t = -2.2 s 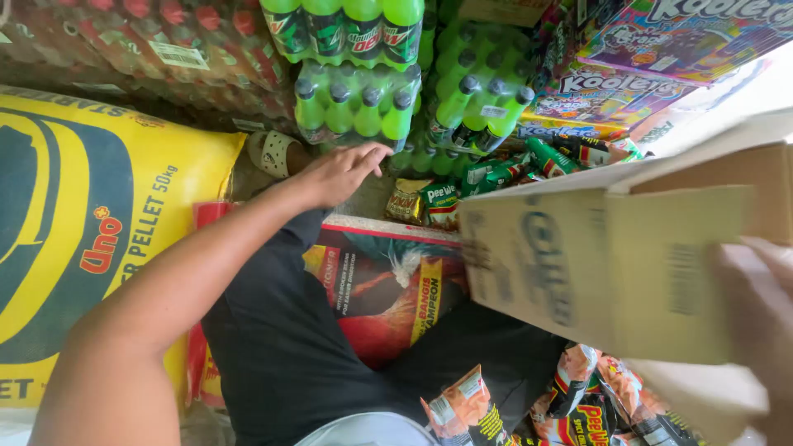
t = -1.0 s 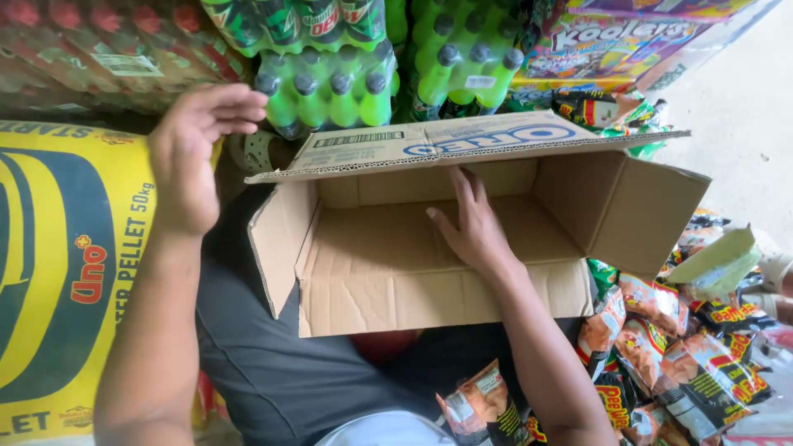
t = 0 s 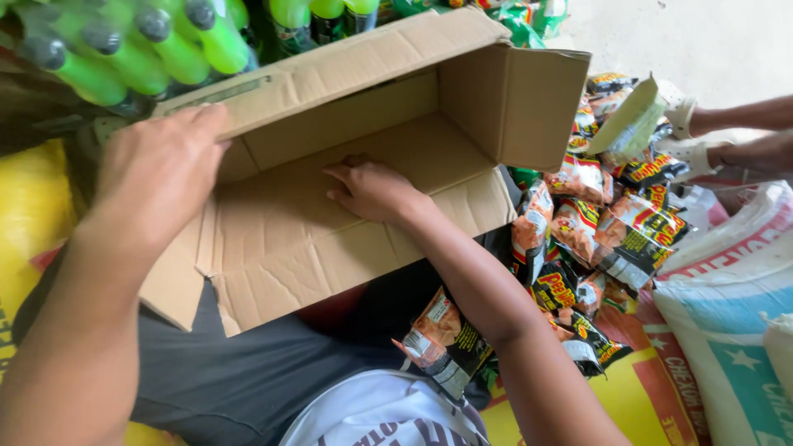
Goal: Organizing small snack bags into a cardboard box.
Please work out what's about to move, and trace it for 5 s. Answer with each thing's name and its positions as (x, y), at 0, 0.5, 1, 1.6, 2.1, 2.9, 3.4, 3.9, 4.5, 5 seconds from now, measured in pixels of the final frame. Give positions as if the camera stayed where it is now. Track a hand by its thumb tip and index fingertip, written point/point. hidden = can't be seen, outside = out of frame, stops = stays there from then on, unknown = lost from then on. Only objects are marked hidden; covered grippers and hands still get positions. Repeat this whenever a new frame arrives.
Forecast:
brown cardboard Oreo box: (353, 167) (365, 158) (318, 188) (309, 173) stops
black and orange PeeWee snack bag: (532, 230) (532, 230) (532, 230) (568, 236) (313, 178) hidden hidden hidden (191, 199) (191, 199)
black and orange PeeWee snack bag: (446, 343) (446, 343) (446, 343) (446, 343) (446, 343) (446, 343) (446, 343) (430, 353) (353, 207) (343, 172)
left hand: (222, 140)/(217, 123) (230, 155)/(212, 67) (206, 177)/(191, 102) (345, 259)/(298, 158) (277, 178)/(277, 129) (255, 175)/(254, 127) (251, 174)/(245, 126) unknown
right hand: (330, 194)/(326, 167) (336, 195)/(330, 171) (471, 220)/(467, 178) (573, 260)/(590, 217) (307, 217)/(341, 128) (259, 193)/(244, 165) (247, 189)/(227, 161) (419, 363)/(376, 321) (341, 217)/(335, 193) (349, 160)/(354, 108)

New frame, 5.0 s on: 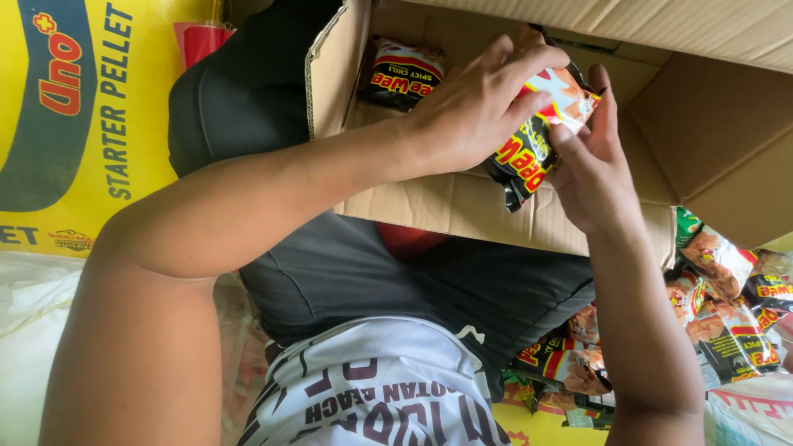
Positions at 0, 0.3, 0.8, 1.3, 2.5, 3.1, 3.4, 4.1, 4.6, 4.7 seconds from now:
black and orange PeeWee snack bag: (539, 130) (518, 120) (487, 90) (465, 95) (480, 99) (477, 104) (470, 96) (460, 89) stops
black and orange PeeWee snack bag: (586, 322) (586, 322) (586, 322) (586, 322) (586, 322) (586, 322) (586, 322) (702, 334) (536, 143) (543, 142)
left hand: (544, 116)/(559, 49) (513, 87)/(523, 43) (431, 118)/(436, 115) (425, 82)/(434, 57) (454, 93)/(453, 64) (490, 116)/(487, 79) (499, 130)/(496, 87) (530, 132)/(545, 79) (540, 96)/(542, 95) (538, 93)/(534, 92)
right hand: (575, 123)/(594, 71) (537, 109)/(580, 47) (488, 89)/(487, 49) (467, 98)/(477, 59) (470, 108)/(471, 70) (574, 130)/(573, 89) (759, 240)/(754, 211) (739, 360)/(772, 337) (608, 159)/(625, 147) (604, 168)/(631, 139)

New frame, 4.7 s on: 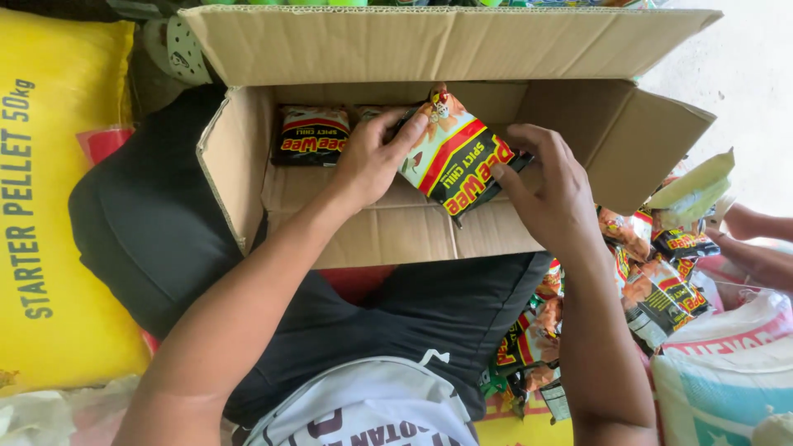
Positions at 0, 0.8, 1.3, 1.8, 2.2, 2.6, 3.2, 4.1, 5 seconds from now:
black and orange PeeWee snack bag: (375, 119) (393, 133) (392, 131) (394, 129) (388, 133) stops
black and orange PeeWee snack bag: (455, 155) (461, 126) (446, 133) (452, 132) stops
black and orange PeeWee snack bag: (545, 390) (545, 390) (545, 390) (545, 390) (545, 390) (580, 362) (592, 381) (476, 173) (466, 172)
black and orange PeeWee snack bag: (527, 343) (527, 343) (527, 343) (527, 343) (527, 343) (534, 331) (535, 352) (444, 174) (441, 168)
left hand: (424, 120)/(427, 117) (417, 112)/(402, 87) (412, 133)/(402, 100) (412, 131)/(402, 97) (426, 127)/(415, 93) (441, 147)/(435, 104) (493, 235)/(502, 195) (435, 143)/(457, 143) (427, 146)/(430, 105)
right hand: (497, 171)/(512, 142) (492, 145)/(466, 104) (449, 170)/(441, 120) (449, 170)/(442, 119) (566, 209)/(560, 169) (550, 325)/(556, 291) (594, 365)/(574, 307) (475, 174)/(489, 132) (482, 186)/(497, 129)

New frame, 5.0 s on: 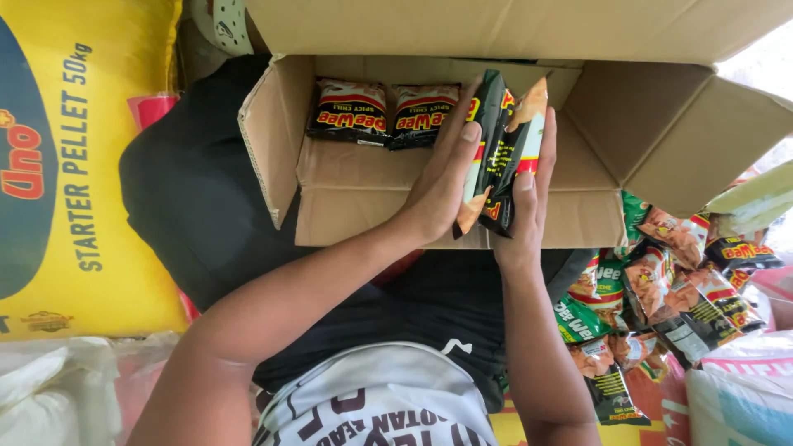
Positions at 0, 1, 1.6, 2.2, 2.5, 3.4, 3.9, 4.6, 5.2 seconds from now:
black and orange PeeWee snack bag: (518, 155) (539, 163) (529, 152) (549, 142) (554, 145) (617, 105) (583, 121) (540, 113) (548, 98)
black and orange PeeWee snack bag: (481, 151) (481, 153) (464, 145) (480, 154) (484, 135) (440, 157) (426, 221) (438, 211) (438, 211)
left hand: (470, 125)/(475, 81) (474, 105)/(499, 73) (449, 99)/(489, 112) (462, 92)/(509, 109) (462, 79)/(502, 94) (444, 80)/(419, 62) (480, 127)/(489, 118) (459, 118)/(472, 126) (488, 147)/(487, 101)
right hand: (528, 173)/(549, 111) (548, 179)/(550, 112) (553, 169)/(547, 96) (569, 150)/(561, 82) (547, 167)/(569, 96) (604, 134)/(663, 59) (577, 151)/(605, 91) (543, 159)/(540, 78) (556, 129)/(547, 74)

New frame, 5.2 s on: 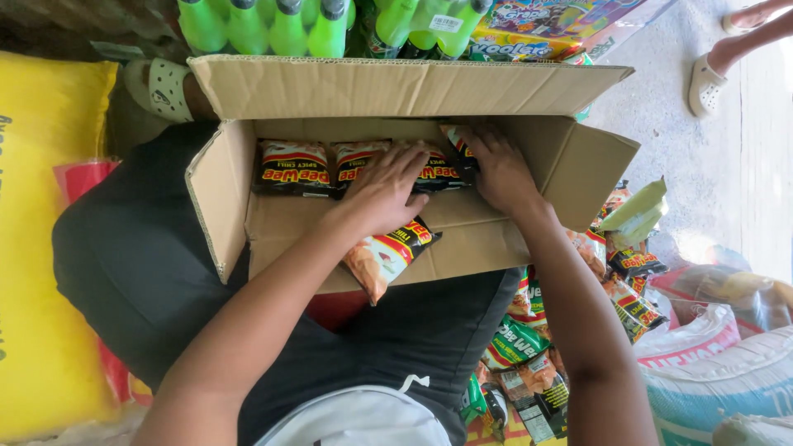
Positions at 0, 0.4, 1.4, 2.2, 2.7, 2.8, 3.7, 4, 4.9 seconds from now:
black and orange PeeWee snack bag: (468, 149) (464, 154) (470, 160) (479, 163) stops
black and orange PeeWee snack bag: (390, 254) (390, 254) (390, 254) (390, 271) (402, 248) (407, 254) (359, 155) (289, 153) (275, 161)
left hand: (423, 192)/(419, 153) (425, 202)/(418, 169) (417, 186)/(399, 158) (392, 243)/(390, 197) (390, 223)/(373, 206) (386, 228)/(371, 233) (324, 124)/(341, 39) (314, 118)/(317, 64) (306, 126)/(321, 68)
right hand: (479, 173)/(465, 129) (476, 184)/(464, 147) (448, 150)/(455, 137) (408, 251)/(405, 194) (439, 223)/(438, 172) (458, 220)/(445, 174) (369, 180)/(363, 128) (294, 172)/(298, 124) (277, 151)/(278, 131)

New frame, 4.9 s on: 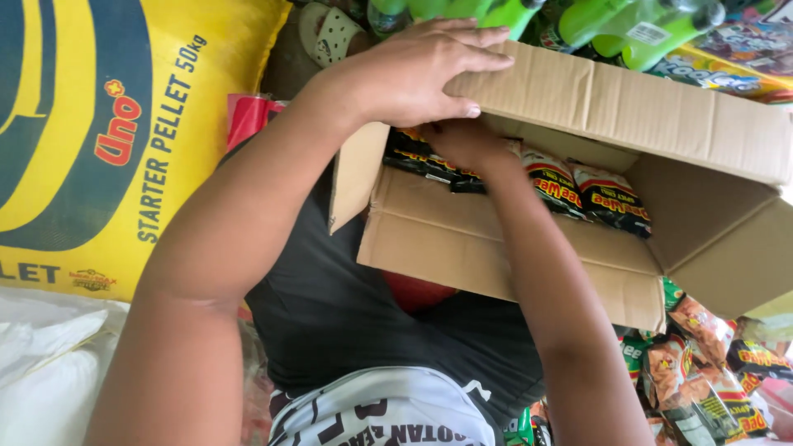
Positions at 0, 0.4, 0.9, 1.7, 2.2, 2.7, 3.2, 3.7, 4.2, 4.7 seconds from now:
black and orange PeeWee snack bag: (415, 136) (416, 140) (441, 127) (441, 127) (441, 127) (441, 127) (441, 127) (441, 127) (441, 127) (460, 160)
black and orange PeeWee snack bag: (667, 369) (667, 369) (667, 369) (671, 358) (633, 394) (588, 280) (554, 247) (548, 187) (537, 201) (516, 161)
left hand: (473, 114)/(509, 61) (466, 127)/(508, 64) (463, 118)/(482, 62) (567, 195)/(599, 191) (550, 201)/(578, 193) (534, 307)/(603, 213) (512, 249)/(562, 212) (506, 196)/(539, 166) (492, 188)/(517, 174) (460, 156)/(473, 121)
right hand: (418, 127)/(422, 108) (414, 117)/(419, 87) (480, 186)/(485, 137) (650, 348)/(702, 347) (639, 445)/(645, 430) (643, 307)/(627, 279) (554, 258)/(586, 227) (598, 249)/(630, 230) (529, 238)/(554, 177) (558, 190)/(546, 142)

